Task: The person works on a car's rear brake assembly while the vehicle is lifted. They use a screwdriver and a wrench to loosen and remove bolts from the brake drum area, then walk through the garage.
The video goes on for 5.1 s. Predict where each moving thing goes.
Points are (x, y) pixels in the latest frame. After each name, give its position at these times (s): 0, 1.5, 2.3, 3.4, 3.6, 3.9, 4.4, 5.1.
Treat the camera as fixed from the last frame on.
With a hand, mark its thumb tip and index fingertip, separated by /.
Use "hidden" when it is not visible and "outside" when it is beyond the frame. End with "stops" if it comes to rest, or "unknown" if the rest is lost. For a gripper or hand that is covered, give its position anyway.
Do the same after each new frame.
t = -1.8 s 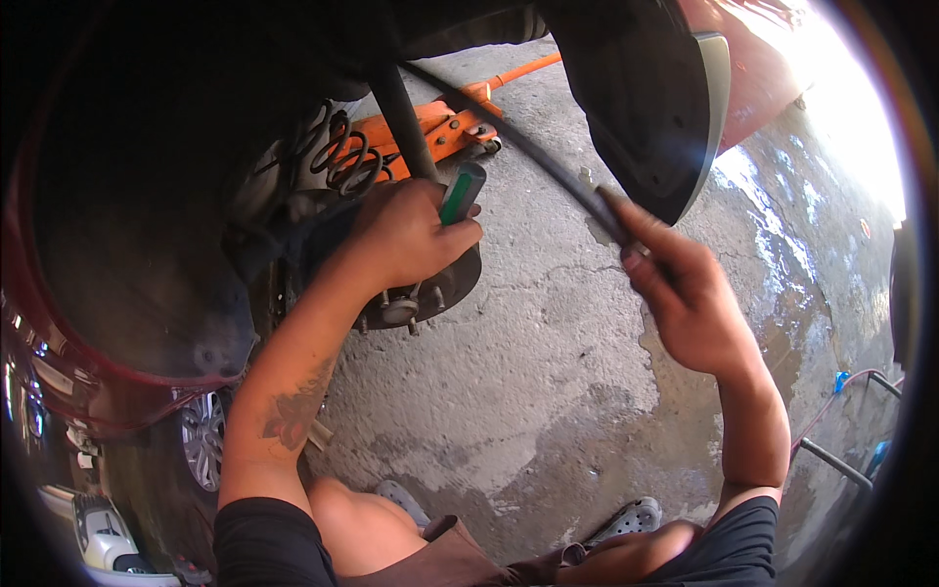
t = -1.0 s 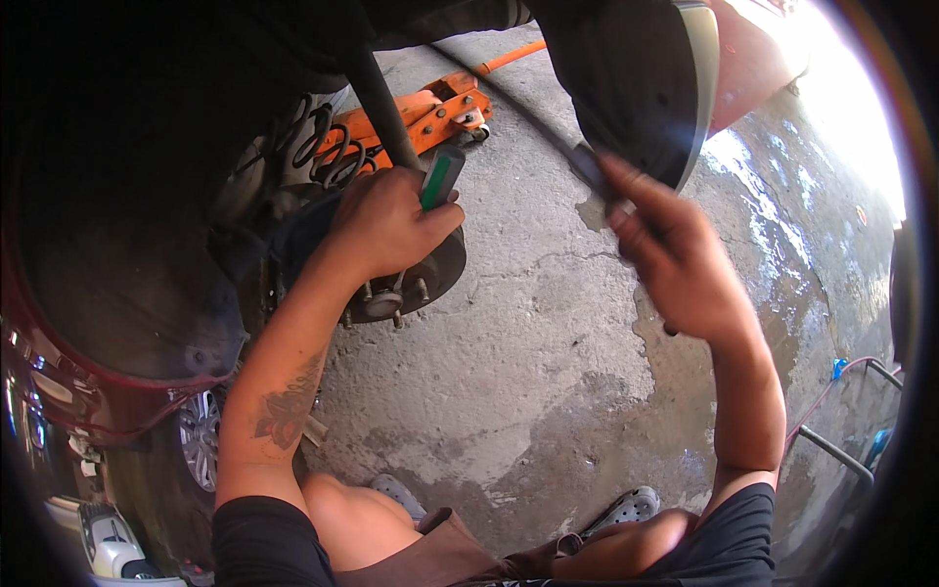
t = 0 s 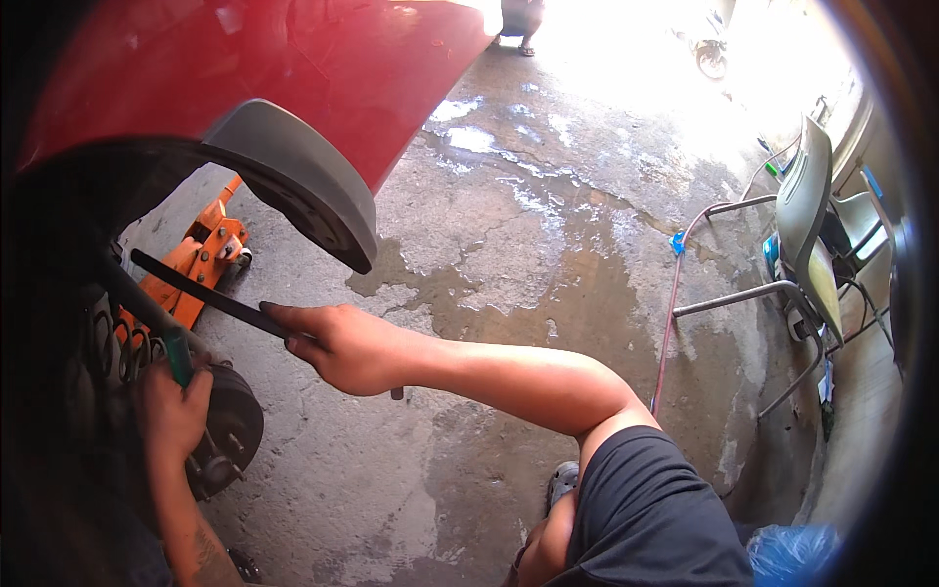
green-handled screwdriver: (180, 367) (120, 473) (132, 469) (139, 418) (139, 416) (134, 406) (131, 399) (126, 400)
long metal breaker bar wrench: (258, 318) (379, 408) (329, 332) (75, 422) (86, 428) (74, 412) (76, 376) (57, 369)
left hand: (200, 371)/(197, 362) (125, 448)/(145, 479) (144, 450)/(161, 475) (146, 414)/(151, 399) (145, 413)/(150, 395) (143, 407)/(147, 387) (139, 406)/(143, 386) (139, 404)/(148, 403)
right hand: (295, 342)/(275, 312) (403, 412)/(385, 403) (370, 349)/(360, 327) (92, 429)/(73, 395) (88, 417)/(76, 384) (72, 400)/(66, 376) (102, 389)/(87, 362) (76, 381)/(66, 360)

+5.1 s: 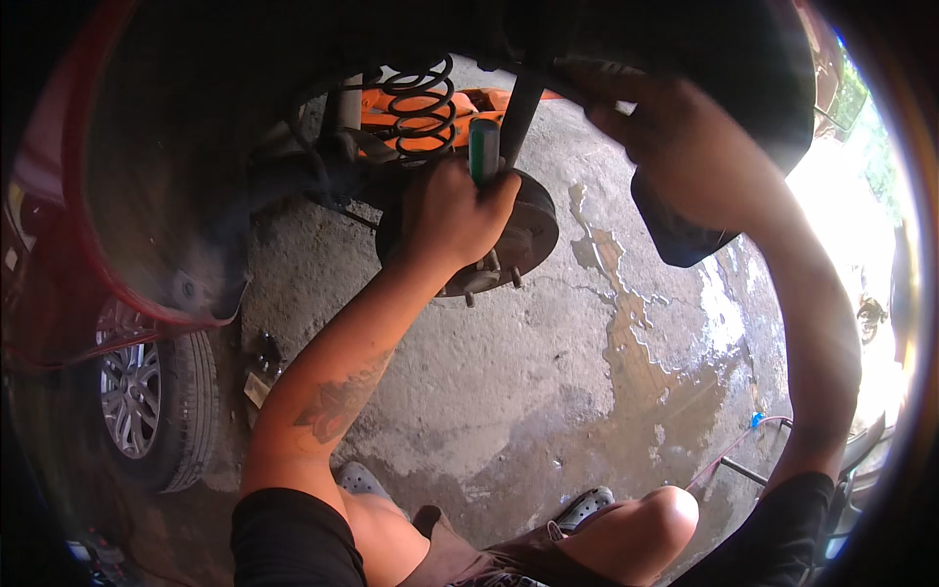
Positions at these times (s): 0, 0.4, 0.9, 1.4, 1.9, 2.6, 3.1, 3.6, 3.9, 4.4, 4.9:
green-handled screwdriver: (484, 160) (486, 159) (478, 160) (327, 253) (443, 194) (467, 198) (478, 186) (479, 184) (480, 183) (493, 187) (497, 185)
long metal breaker bar wrench: (550, 81) (540, 87) (542, 120) (625, 193) (638, 213) (631, 203) (629, 192) (631, 193) (631, 195) (601, 135) (548, 157)
left hand: (510, 179)/(500, 185) (508, 179)/(496, 187) (498, 181)/(497, 176) (349, 236)/(358, 211) (477, 223)/(511, 191) (494, 211)/(525, 182) (503, 201)/(519, 183) (505, 199)/(519, 178) (505, 200)/(520, 180) (512, 198)/(524, 181) (515, 198)/(521, 181)
right hand: (601, 127)/(571, 94) (587, 139)/(565, 105) (596, 148)/(582, 123) (644, 225)/(636, 192) (658, 247)/(647, 217) (657, 246)/(646, 213) (661, 245)/(646, 211) (659, 246)/(646, 213) (660, 248)/(649, 213) (671, 187)/(645, 127) (631, 168)/(598, 121)

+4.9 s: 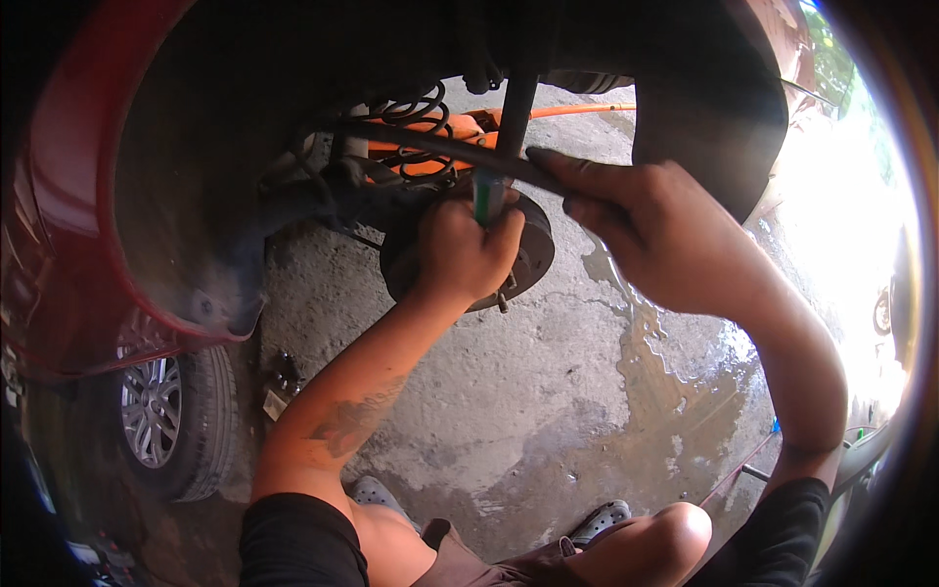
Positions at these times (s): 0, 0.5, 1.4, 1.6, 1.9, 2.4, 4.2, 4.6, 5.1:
green-handled screwdriver: (487, 203) (489, 196) (487, 176) (487, 177) (490, 176) (483, 175) (488, 180) (489, 172) (495, 189)
long metal breaker bar wrench: (516, 170) (548, 107) (555, 89) (531, 108) (531, 90) (532, 92) (493, 135) (514, 124) (551, 113)
left hand: (504, 213)/(511, 197) (506, 210)/(509, 197) (511, 200)/(495, 212) (511, 193)/(491, 209) (510, 194)/(487, 204) (505, 195)/(485, 213) (513, 203)/(488, 218) (509, 191)/(485, 207) (506, 209)/(478, 216)
right hand: (596, 171)/(563, 131) (597, 171)/(566, 137) (577, 113)/(554, 87) (580, 135)/(561, 114) (581, 123)/(565, 100) (576, 114)/(566, 96) (582, 112)/(557, 85) (571, 133)/(568, 119) (595, 131)/(582, 109)

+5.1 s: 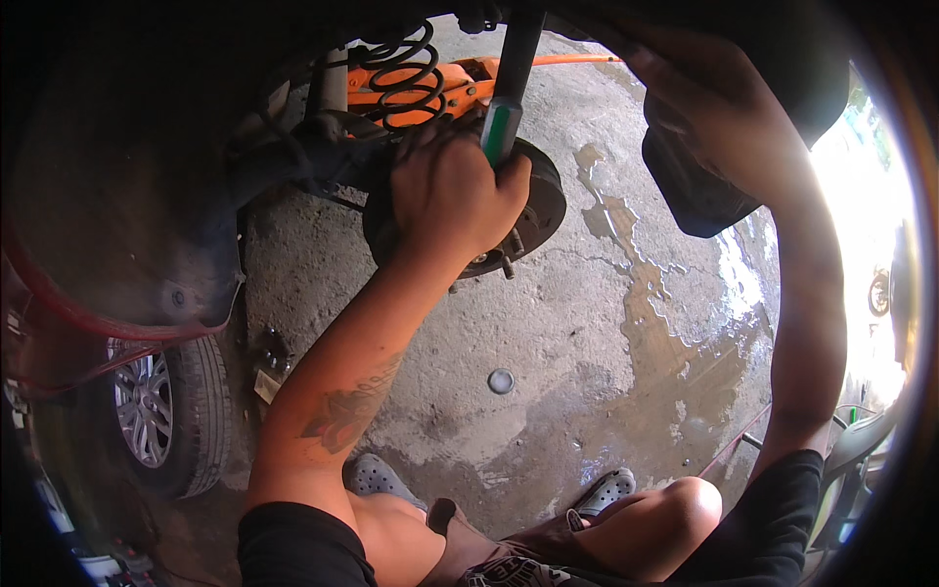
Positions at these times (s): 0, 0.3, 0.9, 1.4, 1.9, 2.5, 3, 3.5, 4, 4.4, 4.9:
green-handled screwdriver: (499, 138) (490, 136) (465, 172) (380, 150) (343, 70) (516, 120) (608, 139) (550, 88) (496, 74) (497, 70) (498, 65)
long metal breaker bar wrench: (605, 37) (645, 118) (582, 301) (550, 318) stops
left hand: (512, 162)/(478, 170) (504, 157)/(471, 163) (490, 190)/(498, 142) (426, 163)/(456, 121) (397, 36)/(431, 45) (545, 141)/(522, 96) (565, 159)/(542, 114) (528, 115)/(505, 115) (509, 91)/(478, 98) (499, 94)/(491, 95) (486, 115)/(481, 115)
right hand: (630, 73)/(607, 49) (673, 165)/(661, 136) (595, 317)/(595, 300) (583, 344)/(578, 332) (591, 340)/(589, 334) (598, 200)/(601, 168) (619, 155)/(605, 135) (574, 46)/(565, 61) (476, 4)/(481, 13) (480, 18)/(477, 43) (503, 30)/(502, 61)

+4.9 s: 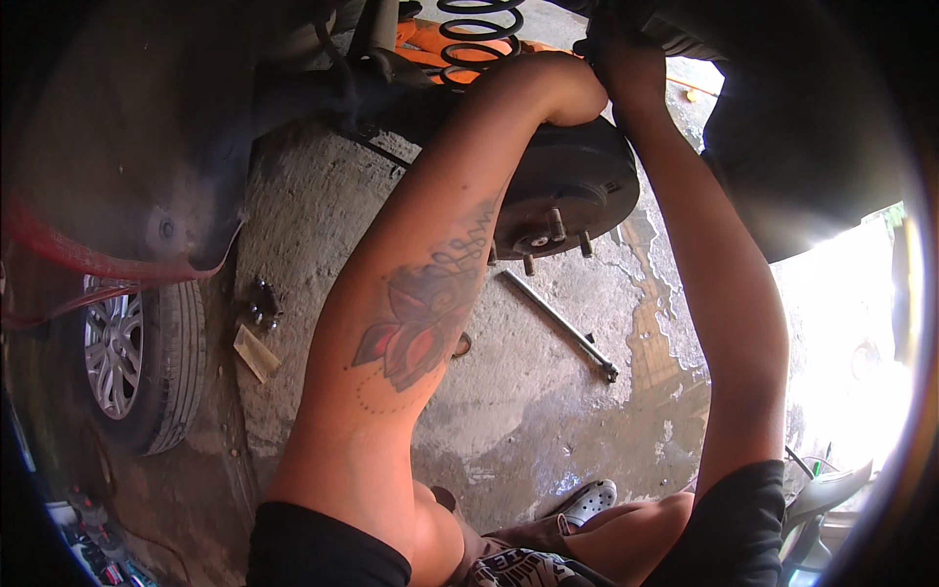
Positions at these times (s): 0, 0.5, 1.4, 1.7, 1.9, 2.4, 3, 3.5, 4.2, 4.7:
green-handled screwdriver: (585, 48) (572, 35) (547, 42) (538, 44) (533, 45) (535, 50) (536, 48) hidden hidden hidden
left hand: (564, 93)/(553, 93) (568, 104)/(552, 89) (552, 78)/(524, 66) (522, 48)/(505, 50) (534, 56)/(523, 62) (529, 70)/(519, 64) (542, 50)/(525, 61) (530, 57)/(520, 65) (541, 47)/(524, 63) (564, 67)/(551, 70)
right hand: (602, 16)/(589, 46) (570, 49)/(578, 45) (531, 88)/(525, 77) (525, 93)/(527, 80) (537, 95)/(532, 82) (534, 100)/(530, 74) (536, 98)/(534, 75) (532, 100)/(527, 74) (532, 103)/(528, 77) (550, 98)/(547, 79)

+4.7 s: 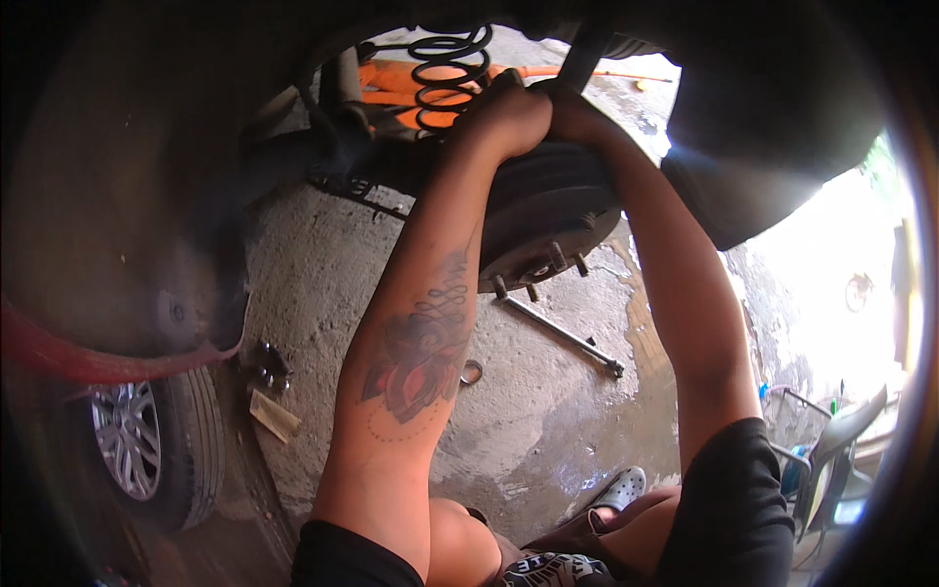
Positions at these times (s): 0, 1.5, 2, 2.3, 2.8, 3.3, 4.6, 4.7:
green-handled screwdriver: hidden (477, 53) (477, 62) (475, 62) (484, 64) (475, 89) (486, 89) (484, 89)
left hand: (534, 98)/(519, 101) (498, 151)/(469, 147) (487, 158)/(472, 166) (476, 167)/(460, 171) (479, 163)/(464, 169) (495, 154)/(486, 132) (492, 151)/(471, 121) (491, 155)/(471, 125)
right hand: (521, 127)/(514, 107) (470, 78)/(474, 74) (470, 90)/(479, 82) (470, 89)/(475, 74) (468, 95)/(485, 80) (477, 121)/(479, 106) (473, 112)/(488, 76) (469, 117)/(484, 79)

